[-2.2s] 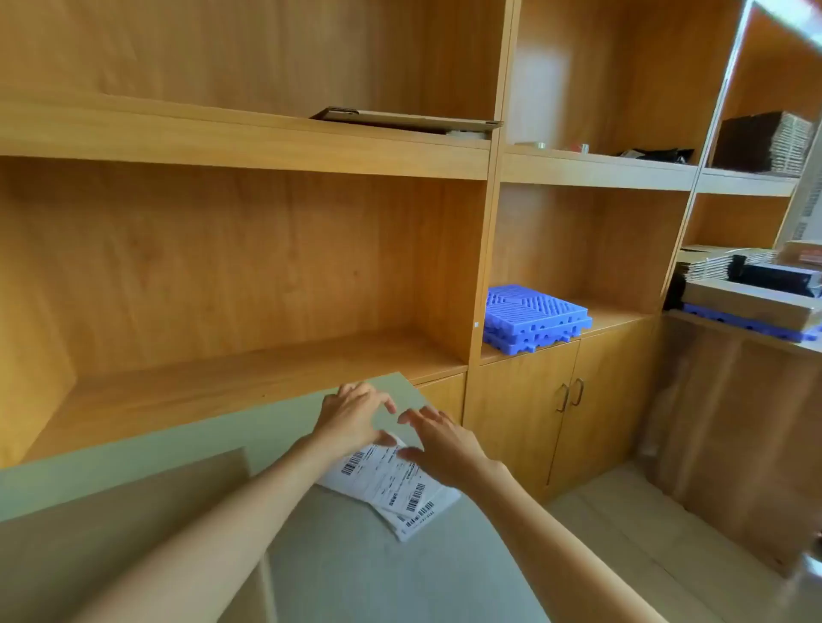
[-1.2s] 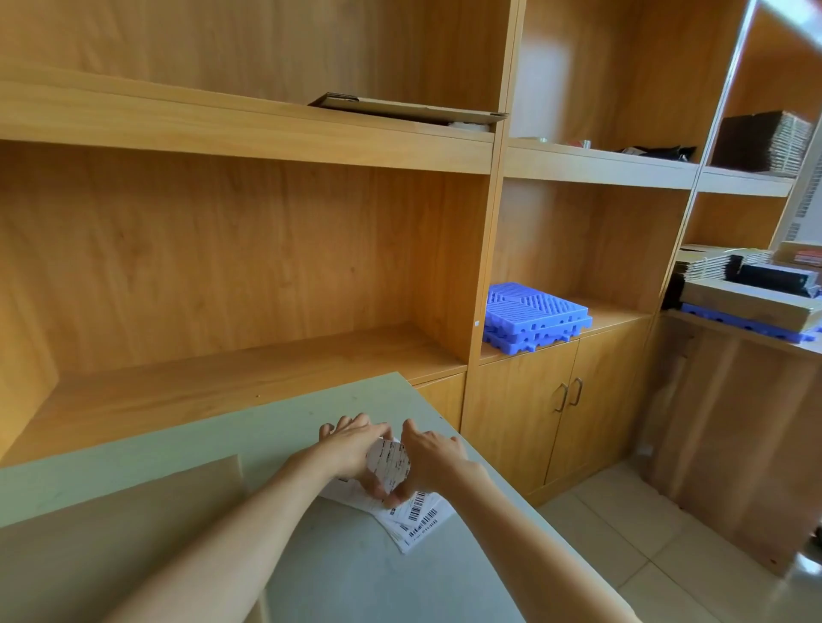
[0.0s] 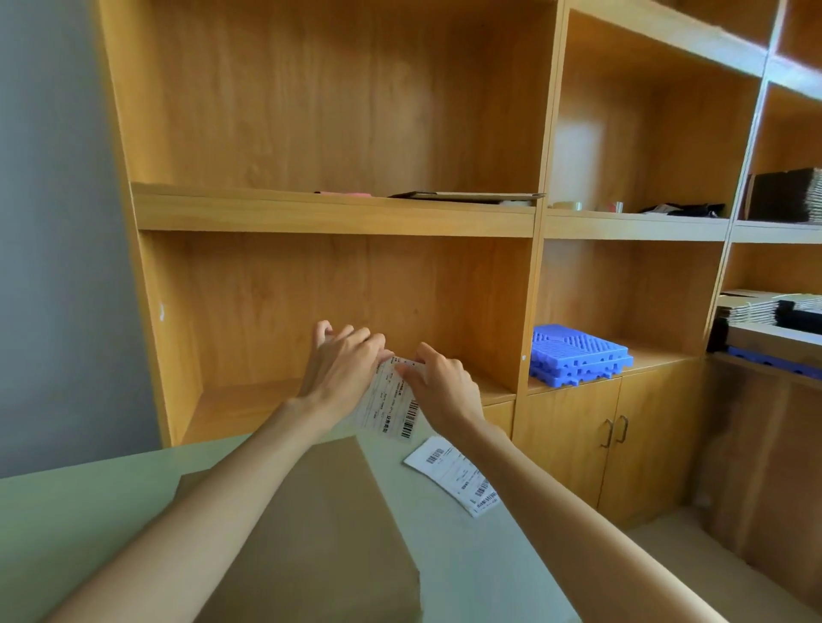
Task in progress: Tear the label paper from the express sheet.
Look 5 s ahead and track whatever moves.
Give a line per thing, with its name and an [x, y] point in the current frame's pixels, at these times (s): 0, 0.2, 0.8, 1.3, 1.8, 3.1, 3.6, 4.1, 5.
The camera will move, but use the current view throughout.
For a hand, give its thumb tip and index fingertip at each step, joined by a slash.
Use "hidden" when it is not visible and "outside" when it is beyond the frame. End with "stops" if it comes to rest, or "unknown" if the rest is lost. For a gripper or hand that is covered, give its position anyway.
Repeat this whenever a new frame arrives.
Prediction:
white printed shipping label: [387, 401] [335, 400] [295, 402] [271, 389] [271, 373] [325, 378] [277, 389] [283, 373] [261, 326]
translucent white label backing paper: hidden hidden hidden hidden hidden hidden [283, 385] [274, 395] [338, 417]
left hand: [388, 347]/[375, 362] [333, 355]/[328, 356] [297, 342]/[292, 360] [273, 339]/[268, 365] [268, 336]/[264, 362] [264, 361]/[261, 390] [261, 344]/[251, 367] [273, 318]/[263, 335] [230, 242]/[243, 257]
right hand: [404, 360]/[416, 375] [372, 358]/[379, 371] [312, 327]/[314, 367] [289, 351]/[289, 379] [290, 351]/[281, 376] [287, 372]/[291, 399] [300, 390]/[307, 408] [318, 411]/[325, 424] [385, 432]/[382, 444]

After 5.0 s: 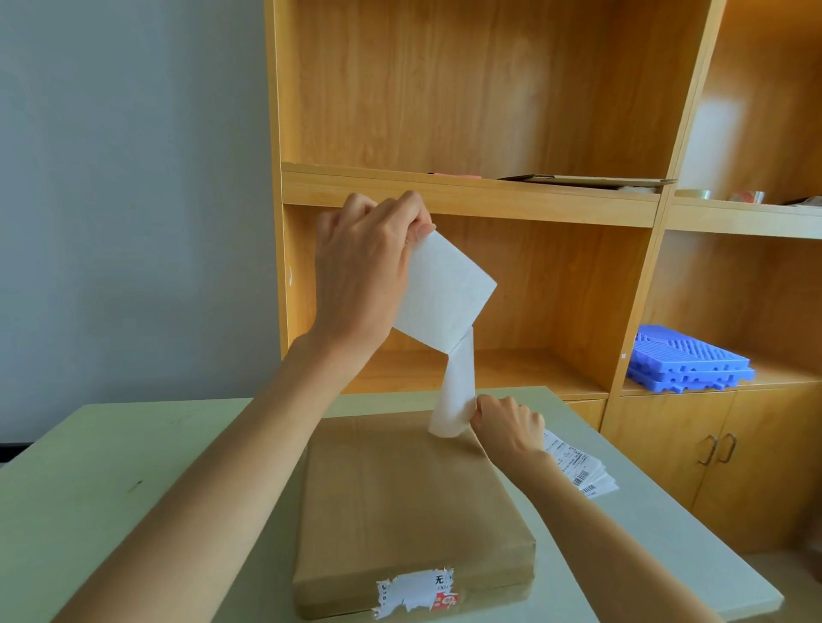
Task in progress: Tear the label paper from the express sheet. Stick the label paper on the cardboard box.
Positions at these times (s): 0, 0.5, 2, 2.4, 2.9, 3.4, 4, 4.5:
white printed shipping label: [437, 293] [477, 312] [501, 386] [452, 407] [425, 406] [402, 409] [406, 443] [406, 462]
translucent white label backing paper: [455, 388] [474, 423] [516, 477] stops
left hand: [413, 216]/[417, 230] [405, 206]/[412, 224] [457, 303]/[461, 322] [411, 316]/[416, 332] [370, 320]/[383, 342] [381, 347]/[373, 367] [391, 406]/[373, 423] [384, 417]/[365, 427]
right hand: [493, 408]/[489, 419] [515, 405]/[516, 420] [472, 348]/[457, 347] [419, 346]/[427, 363] [407, 340]/[419, 350] [394, 340]/[412, 358] [401, 403]/[415, 423] [396, 420]/[412, 425]

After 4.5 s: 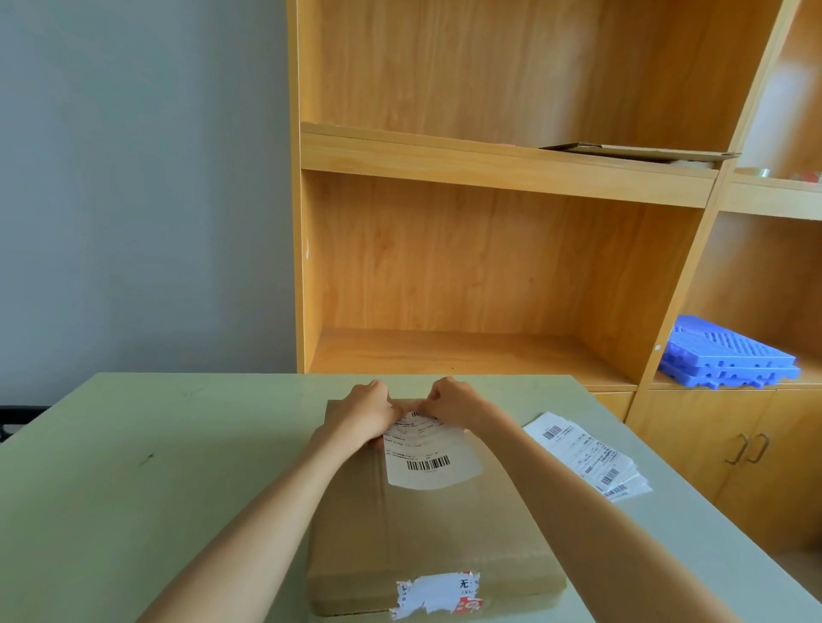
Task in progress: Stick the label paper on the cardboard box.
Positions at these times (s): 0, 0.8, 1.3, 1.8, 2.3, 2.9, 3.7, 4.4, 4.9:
left hand: [404, 403]/[383, 412] [405, 412]/[382, 424] [386, 411]/[375, 424] [385, 408]/[371, 427] [409, 412]/[373, 411] [416, 411]/[393, 378] [424, 438]/[398, 391] [442, 484]/[415, 428] [421, 435]/[393, 397]
right hand: [415, 406]/[432, 412] [410, 409]/[441, 403] [430, 408]/[462, 414] [430, 410]/[461, 418] [416, 414]/[458, 395] [413, 418]/[455, 397] [418, 447]/[459, 410] [425, 499]/[455, 429] [445, 443]/[466, 417]

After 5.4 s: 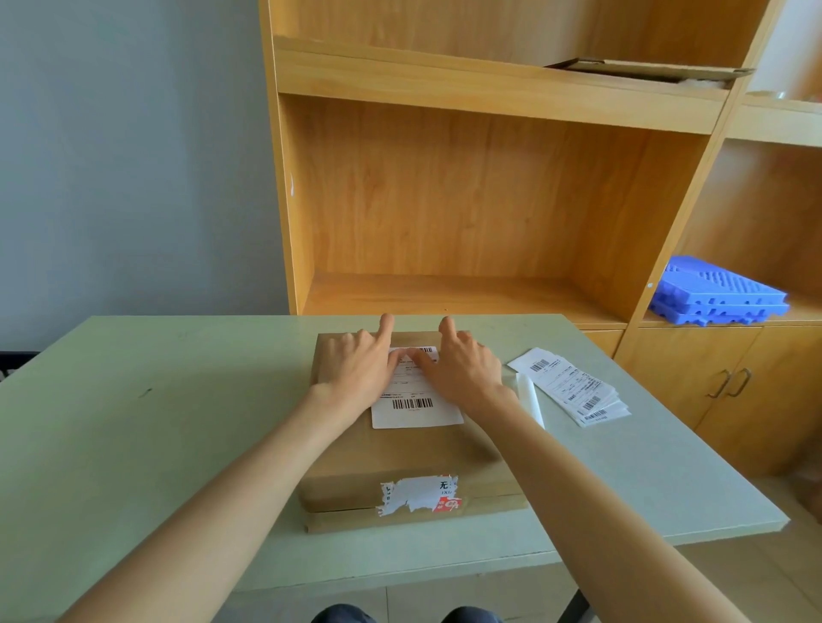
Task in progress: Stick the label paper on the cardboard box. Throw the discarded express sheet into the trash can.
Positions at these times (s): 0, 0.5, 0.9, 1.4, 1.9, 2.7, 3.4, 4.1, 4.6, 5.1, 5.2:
translucent white label backing paper: [529, 401] [529, 401] [529, 401] [529, 401] [529, 401] [529, 401] [529, 401] [529, 401] [560, 401] [630, 401] [659, 409]
left hand: [405, 341]/[387, 303] [391, 346]/[380, 312] [414, 365]/[396, 333] [383, 366]/[374, 341] [365, 385]/[364, 356] [373, 399]/[378, 369] [392, 324]/[435, 320] [519, 366]/[544, 357] [525, 391]/[538, 393] [582, 376]/[595, 389] [600, 381]/[615, 392]
right hand: [411, 346]/[444, 333] [440, 350]/[457, 334] [417, 355]/[440, 340] [446, 362]/[463, 347] [467, 382]/[472, 360] [469, 397]/[476, 377] [514, 369]/[503, 370] [520, 396]/[547, 394] [544, 409]/[551, 405] [624, 405]/[616, 403] [651, 412]/[637, 405]

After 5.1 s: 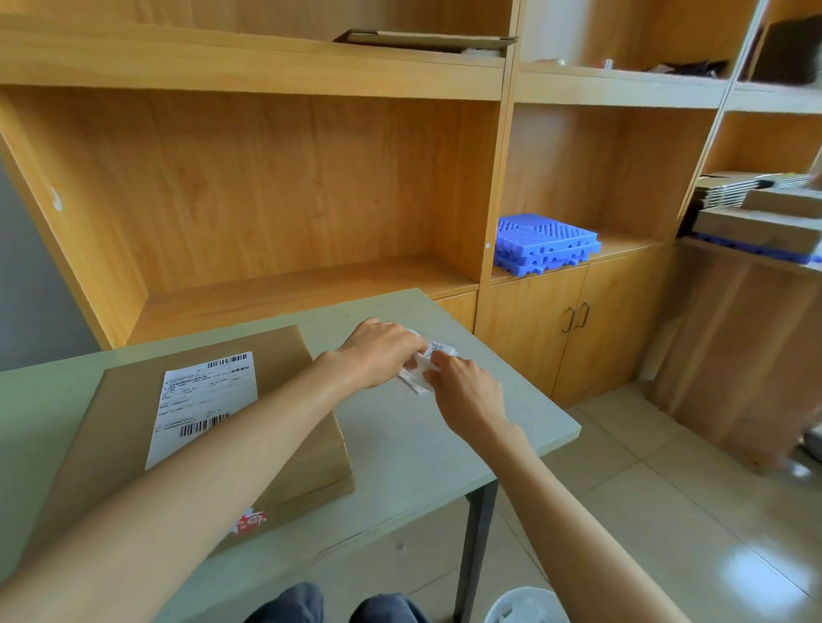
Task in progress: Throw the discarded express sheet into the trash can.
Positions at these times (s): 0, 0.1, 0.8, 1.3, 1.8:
translucent white label backing paper: [419, 364] [438, 366] [651, 492] [669, 610] outside
left hand: [400, 347]/[414, 357] [415, 348]/[430, 355] [595, 443]/[615, 443] [607, 563]/[629, 556] [564, 621]/[573, 616]
right hand: [438, 366]/[436, 365] [457, 366]/[449, 362] [651, 480]/[627, 459] [679, 618]/[667, 596] outside

